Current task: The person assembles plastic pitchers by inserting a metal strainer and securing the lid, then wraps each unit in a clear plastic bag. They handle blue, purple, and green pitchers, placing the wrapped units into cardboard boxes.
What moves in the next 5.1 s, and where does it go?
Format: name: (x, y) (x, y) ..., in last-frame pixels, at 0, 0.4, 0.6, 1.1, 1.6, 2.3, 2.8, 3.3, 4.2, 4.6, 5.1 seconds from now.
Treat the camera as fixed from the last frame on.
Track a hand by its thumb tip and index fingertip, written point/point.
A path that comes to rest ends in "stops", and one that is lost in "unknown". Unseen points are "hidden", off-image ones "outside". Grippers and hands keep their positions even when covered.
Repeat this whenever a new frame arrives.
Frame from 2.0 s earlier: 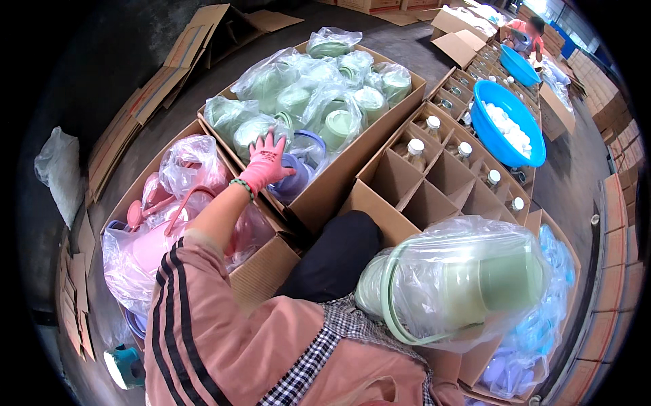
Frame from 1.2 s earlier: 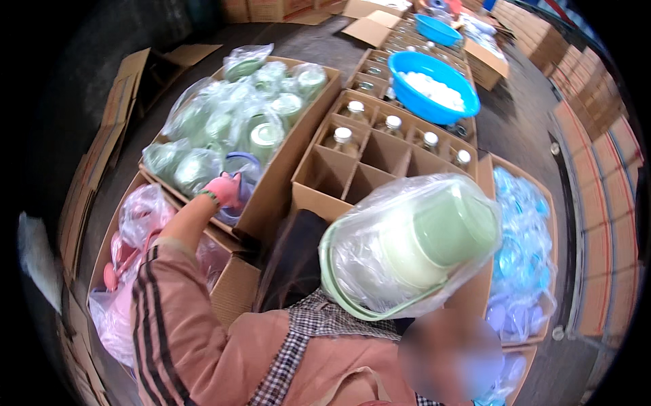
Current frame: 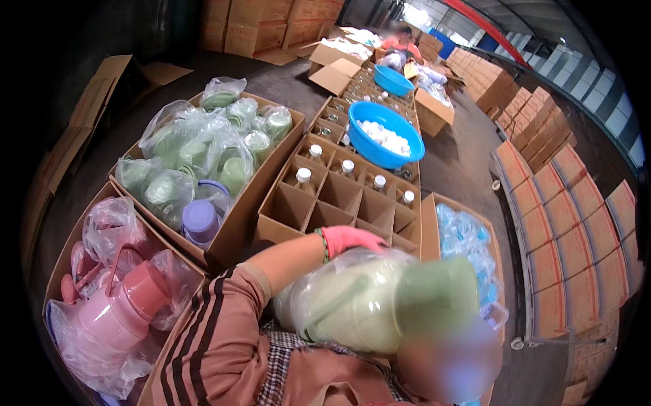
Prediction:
light green pitcher body: (346, 304) (366, 287) (378, 283) (372, 296) (362, 292) (354, 225) (335, 265) (346, 249) (323, 271) (318, 275) (322, 277)
green cup lid: (437, 294) (436, 283) (441, 267) (444, 299) (463, 288) hidden hidden hidden hidden hidden hidden
green round base cap with black center: hidden hidden hidden hidden hidden (390, 165) (360, 233) (378, 206) (335, 223) (335, 225) (343, 223)
clear plastic bag: (331, 289) (323, 290) (329, 291) (322, 292) (306, 286) (280, 276) (297, 288) (295, 296) (291, 312) stops
left hand: (379, 254)/(388, 256) (343, 274)/(339, 257) (339, 284)/(336, 262) (325, 298)/(324, 275) (287, 271)/(289, 258) (278, 286)/(272, 266) (314, 328)/(308, 316) (291, 340)/(285, 325) (297, 215)/(295, 204) (329, 218)/(324, 204) (327, 233)/(324, 206)
right hand: (375, 274)/(374, 270) (457, 295)/(468, 266) (433, 275)/(448, 245) (459, 259)/(469, 275) (401, 268)/(394, 245) (347, 275)/(354, 273) (312, 311)/(316, 306) (332, 283)/(330, 282) (356, 269)/(356, 262) (375, 232)/(372, 221) (388, 224)/(375, 219)

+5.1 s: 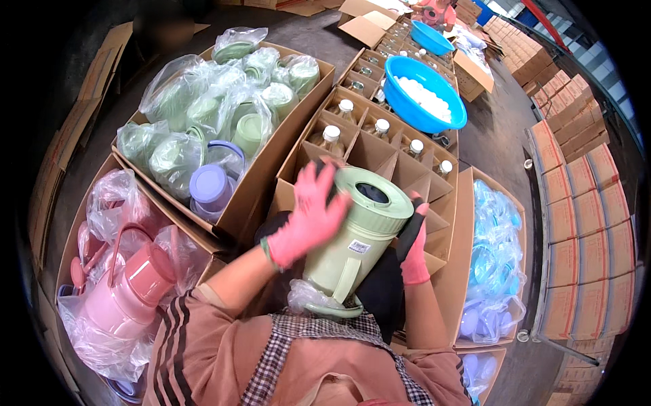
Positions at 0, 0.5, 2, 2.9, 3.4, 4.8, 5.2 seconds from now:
light green pitcher body: (344, 254) (347, 241) (347, 241) (333, 250) (334, 246) (325, 261) (328, 258)
green round base cap with black center: (372, 197) (372, 137) (286, 130) (273, 133) (277, 178) (365, 197) (368, 198)
silvery glass liner with white cap: (331, 140) (331, 140) (339, 124) (367, 146) (353, 205) hidden hidden
left hand: (353, 213)/(351, 179) (351, 155)/(354, 139) (263, 144)/(275, 135) (291, 125)/(314, 129) (303, 170)/(326, 175) (329, 230)/(342, 183) (335, 227)/(344, 182)
right hand: (424, 200)/(408, 191) (377, 159)/(398, 117) (344, 118)/(355, 102) (400, 176)/(397, 164) (366, 213)/(368, 199) (375, 241)/(389, 202) (398, 220)/(401, 193)

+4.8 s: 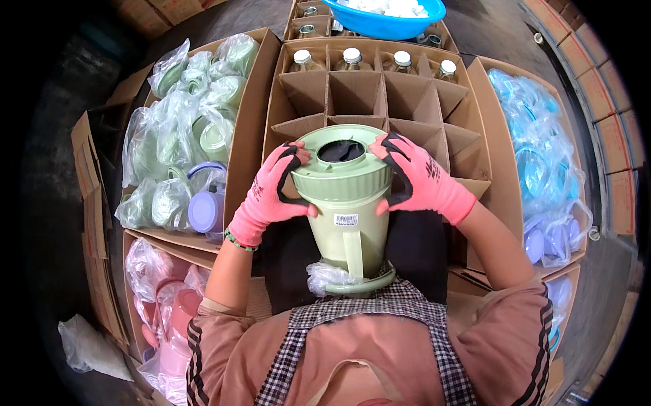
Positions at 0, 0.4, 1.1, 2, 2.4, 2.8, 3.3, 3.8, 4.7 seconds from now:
light green pitcher body: (349, 231) (350, 230) (345, 223) (359, 221) (362, 238) (363, 226) (367, 219) (399, 223) (355, 223)
green round base cap with black center: (341, 157) (343, 156) (339, 153) (365, 156) (385, 178) (382, 164) (375, 159) (443, 137) hidden
clear plastic bag: (329, 278) (329, 278) (329, 278) (329, 278) (329, 278) (329, 278) (329, 278) (267, 230) (346, 116)
left hand: (319, 213)/(306, 156) (319, 210)/(307, 154) (282, 140)/(297, 138) (317, 153)/(307, 135) (322, 151)/(350, 152) (317, 144)/(336, 151) (315, 143)/(336, 149) (210, 220)/(212, 210) (285, 233)/(254, 195)
right hand: (379, 203)/(373, 151) (394, 170)/(386, 131) (386, 152)/(378, 139) (393, 128)/(378, 127) (381, 192)/(380, 173) (352, 173)/(374, 172) (367, 259)/(368, 269) (431, 260)/(418, 283) (426, 183)/(447, 158)

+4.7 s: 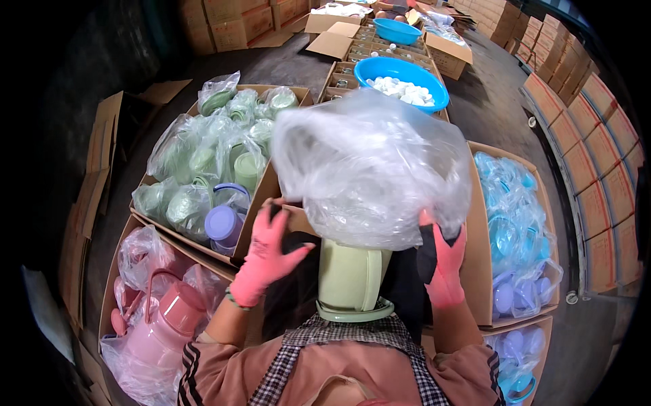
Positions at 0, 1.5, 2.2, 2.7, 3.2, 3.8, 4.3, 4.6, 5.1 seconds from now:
light green pitcher body: (354, 269) (354, 269) (354, 269) (354, 269) (354, 269) (354, 269) (354, 269) (354, 269) (352, 255)
clear plastic bag: (371, 167) (413, 128) (394, 175) (392, 171) (397, 133) (394, 150) (399, 164) (383, 186) (363, 205)
left hand: (304, 245)/(291, 207) (298, 128)/(290, 123) (303, 200)/(304, 185) (315, 185)/(311, 181) (350, 140)/(344, 136) (321, 149)/(331, 145) (313, 186)/(315, 180) (310, 256)/(315, 237) (316, 316)/(320, 310)
right hand: (417, 217)/(432, 206) (427, 187)/(424, 182) (416, 231)/(414, 218) (408, 206)/(412, 203) (406, 142)/(442, 140) (396, 169)/(391, 161) (401, 208)/(405, 194) (393, 267)/(392, 252) (378, 294)/(375, 277)

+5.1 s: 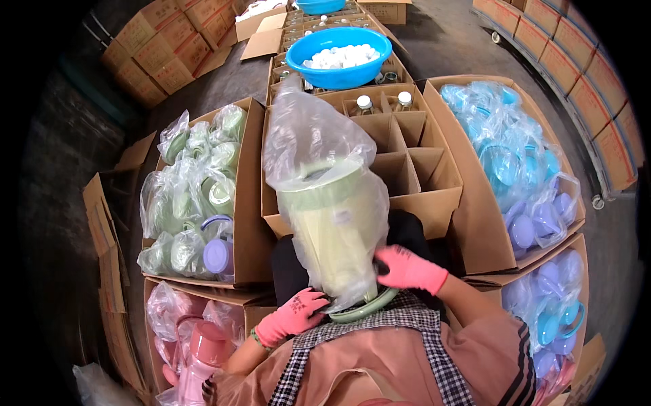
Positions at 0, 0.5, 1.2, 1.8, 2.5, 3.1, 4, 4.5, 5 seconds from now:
light green pitcher body: (338, 244) (348, 231) (394, 188) (431, 257) (583, 317) (588, 339) (527, 297) (552, 301) (543, 313)
clear plastic bag: (325, 193) (344, 192) (321, 167) (378, 247) (577, 302) (566, 312) (530, 290) (555, 301) (546, 311)
left hand: (324, 314)/(326, 307) (352, 279)/(356, 272) (293, 166)/(268, 141) (360, 259)/(354, 218) (611, 263)/(613, 260) (559, 316)/(584, 272) (551, 233)/(558, 221) (563, 245)/(576, 205) (399, 205)/(399, 192)
right hand: (376, 274)/(368, 258) (382, 311)/(388, 278) (448, 258)/(453, 232) (538, 266)/(530, 243) unknown

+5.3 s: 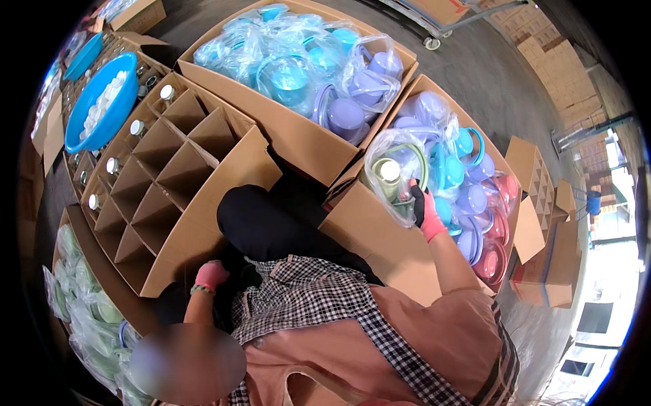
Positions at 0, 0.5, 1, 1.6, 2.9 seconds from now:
green cup lid: hidden hidden (257, 217) (394, 172) (367, 196)
purple pitcher: (407, 127) (407, 127) (407, 127) (407, 127) (447, 82)
left hand: (230, 272)/(221, 265) (243, 267)/(241, 264) (232, 224)/(218, 198) (295, 246)/(286, 210) (230, 254)/(219, 234)
right hand: (411, 183)/(410, 182) (400, 192)/(413, 172) (285, 235)/(272, 181) (387, 189)/(414, 162) outside

